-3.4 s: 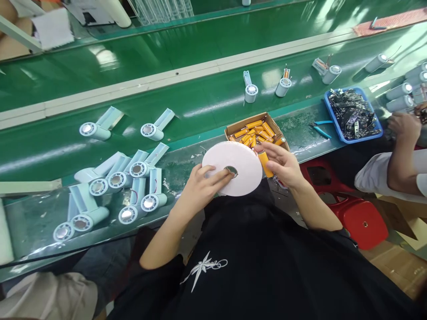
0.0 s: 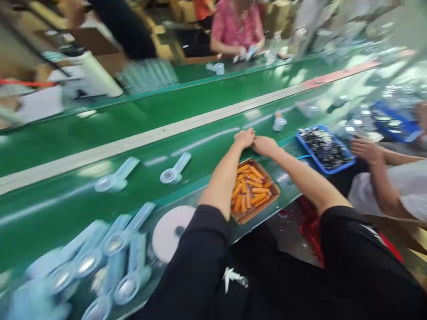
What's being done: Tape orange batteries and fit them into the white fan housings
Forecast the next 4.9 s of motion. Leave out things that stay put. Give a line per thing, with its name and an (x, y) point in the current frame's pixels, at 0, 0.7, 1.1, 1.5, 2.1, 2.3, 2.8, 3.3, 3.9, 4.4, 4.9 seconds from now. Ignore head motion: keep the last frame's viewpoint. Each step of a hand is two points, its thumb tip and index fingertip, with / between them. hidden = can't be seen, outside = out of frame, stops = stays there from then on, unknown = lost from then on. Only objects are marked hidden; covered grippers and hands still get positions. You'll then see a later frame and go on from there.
white tape roll: (175, 233) (175, 233) (176, 232) (180, 229) (178, 219) (186, 219) (202, 215) (208, 215) (209, 216) (211, 234) (220, 233)
orange battery: hidden hidden hidden hidden hidden hidden (250, 178) (239, 205) (246, 198) (256, 209) (262, 207)
pale blue-white fan housing: hidden (258, 140) (249, 136) (252, 151) stops
left hand: (254, 136)/(251, 137) (231, 168)/(233, 161) (167, 262)/(172, 239) (176, 252)/(182, 230) (199, 237)/(180, 224) (202, 237)/(188, 222) (206, 238)/(205, 220) (203, 237)/(214, 218) (204, 235)/(217, 218) (207, 252)/(218, 235) (216, 252)/(227, 234)
right hand: (252, 148)/(252, 148) (259, 149)/(254, 142) (243, 147)/(244, 139) (260, 161)/(256, 157) (234, 213)/(231, 213) (241, 180)/(229, 176) (247, 190)/(244, 171) (239, 216)/(236, 196) (239, 213)/(236, 189) (258, 189)/(252, 179) (268, 182)/(258, 172)

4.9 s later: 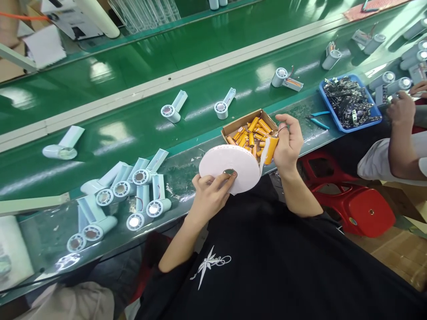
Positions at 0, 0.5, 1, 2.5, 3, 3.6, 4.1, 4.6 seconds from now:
white tape roll: (229, 170) (232, 169) (185, 170) (179, 150) (179, 150) (175, 174) (185, 159) (204, 164)
orange battery: (270, 150) (265, 151) (288, 126) (255, 93) (246, 102) (283, 76) stops
pale blue-white fan housing: (224, 104) (224, 104) (224, 104) (249, 99) (243, 98) (274, 78) stops
left hand: (224, 188)/(235, 174) (225, 188)/(237, 174) (197, 189)/(197, 173) (245, 103)/(245, 104) (249, 96)/(249, 98) (199, 193)/(195, 171) (209, 183)/(195, 168) (218, 183)/(209, 168)
right hand: (281, 122)/(271, 115) (264, 154)/(264, 136) (296, 121)/(293, 116) (253, 99)/(251, 89) (251, 107)/(250, 100) (256, 100)/(254, 101) (243, 149)/(238, 147) (237, 145)/(239, 139)

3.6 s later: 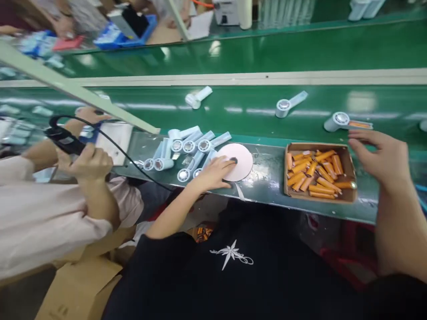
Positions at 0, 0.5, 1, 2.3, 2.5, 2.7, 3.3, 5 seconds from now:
white tape roll: (234, 162) (257, 161) (263, 171) (274, 180) (275, 181) (284, 178) (238, 169) (225, 160)
orange battery: hidden hidden (312, 169) (354, 195) (326, 195) (347, 200) outside hidden
pale blue-white fan housing: (290, 104) (290, 104) (290, 104) (290, 104) (290, 104) (290, 104) (290, 104) (336, 119)
left hand: (235, 185)/(242, 165) (251, 185)/(251, 167) (256, 189)/(259, 173) (257, 197)/(271, 187) (257, 194)/(274, 190) (261, 188)/(284, 190) (235, 184)/(241, 172) (335, 117)/(335, 113)
right hand: (353, 138)/(346, 137) (300, 175)/(294, 170) (297, 169)/(301, 164) (320, 190)/(320, 185) (309, 198)/(315, 207) (312, 200)/(318, 197) outside (341, 135)/(341, 126)

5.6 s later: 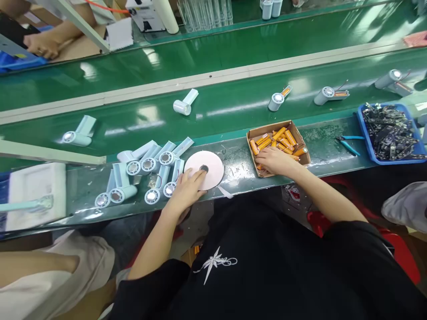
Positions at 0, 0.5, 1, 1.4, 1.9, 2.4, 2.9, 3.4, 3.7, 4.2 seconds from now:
white tape roll: (204, 170) (214, 167) (229, 160) (228, 156) (226, 175) (226, 171) stops
orange battery: hidden (270, 149) (287, 159) (281, 165) (366, 133) (297, 150) (221, 97) (228, 107) (238, 104) (240, 107)
pale blue-white fan housing: (185, 103) (185, 103) (185, 103) (185, 103) (185, 103) (215, 105) (222, 114) (226, 113) (231, 114) (234, 112)
left hand: (202, 192)/(205, 174) (221, 189)/(216, 170) (236, 183)/(231, 166) (232, 177)/(233, 162) (229, 193)/(232, 175) (214, 114)/(215, 106) (225, 122)/(231, 118) (233, 115)/(235, 114) (233, 119)/(236, 117) (239, 112)/(241, 111)
right hand: (262, 164)/(257, 164) (265, 152)/(265, 148) (269, 168)/(273, 165) (262, 167)/(259, 151) (353, 136)/(361, 125) (301, 156)/(318, 142) (232, 106)/(231, 92) (239, 113)/(237, 106) (242, 111)/(244, 102) (247, 116)/(244, 109)

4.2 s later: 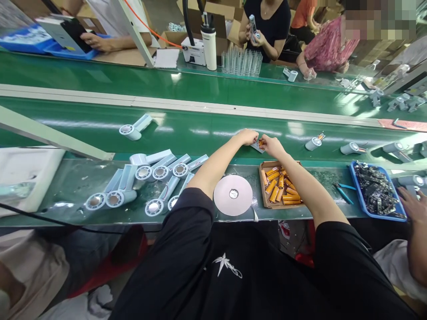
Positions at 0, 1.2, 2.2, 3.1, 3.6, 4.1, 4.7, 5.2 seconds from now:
white tape roll: (234, 195) (234, 195) (217, 173) (247, 191) (244, 189) (243, 187) (232, 192) (232, 192)
orange battery: (262, 142) (268, 148) (298, 152) stops
orange battery: hidden hidden (279, 194) (316, 200) (294, 203) (306, 198) (319, 198) (288, 150)
pale blue-white fan housing: (256, 145) (261, 143) (291, 147) stops
pale blue-white fan housing: (189, 166) (189, 166) (189, 166) (189, 166) (189, 166) (189, 166) (194, 165) (242, 145)
left hand: (253, 143)/(255, 142) (256, 166)/(261, 155) (223, 200)/(219, 178) (237, 210)/(246, 195) (237, 208)/(245, 193) (254, 210)/(244, 190) (197, 167)/(193, 167) (240, 145)/(243, 147)
right hand: (260, 148)/(258, 141) (258, 148)/(259, 144) (268, 197)/(263, 196) (295, 202)/(297, 197) (278, 216)/(277, 205) (283, 189)/(280, 180) (307, 196)/(313, 188) (278, 150)/(287, 134)

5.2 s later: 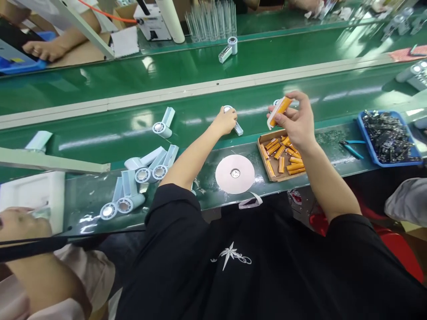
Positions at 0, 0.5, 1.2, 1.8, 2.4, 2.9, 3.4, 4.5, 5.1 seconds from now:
white tape roll: (235, 173) (235, 173) (235, 173) (235, 173) (236, 167) (231, 160) (245, 168) (258, 181) (234, 175)
orange battery: (280, 110) (253, 112) (249, 112) (258, 117) (272, 125) stops
orange battery: hidden hidden hidden hidden hidden hidden (291, 151) (312, 154) (327, 158)
pale blue-white fan housing: (234, 123) (242, 123) (246, 120) (249, 122) (263, 120) stops
pale blue-white fan housing: (163, 124) (163, 124) (163, 124) (163, 124) (163, 124) (163, 124) (163, 124) (163, 124) (208, 113)
left hand: (233, 123)/(237, 125) (240, 127)/(238, 126) (245, 117)/(245, 116) (250, 109)/(253, 108) (234, 191)/(239, 172) (239, 183)/(232, 164) (244, 188)/(245, 171) (262, 200)/(257, 181) (219, 116)/(210, 111)
right hand: (272, 117)/(280, 94) (251, 119)/(248, 106) (249, 120)/(247, 113) (250, 129)/(251, 122) (274, 177)/(273, 176) (272, 167)/(274, 167) (297, 155)/(299, 150) (310, 153)/(310, 149) (332, 161)/(345, 153)

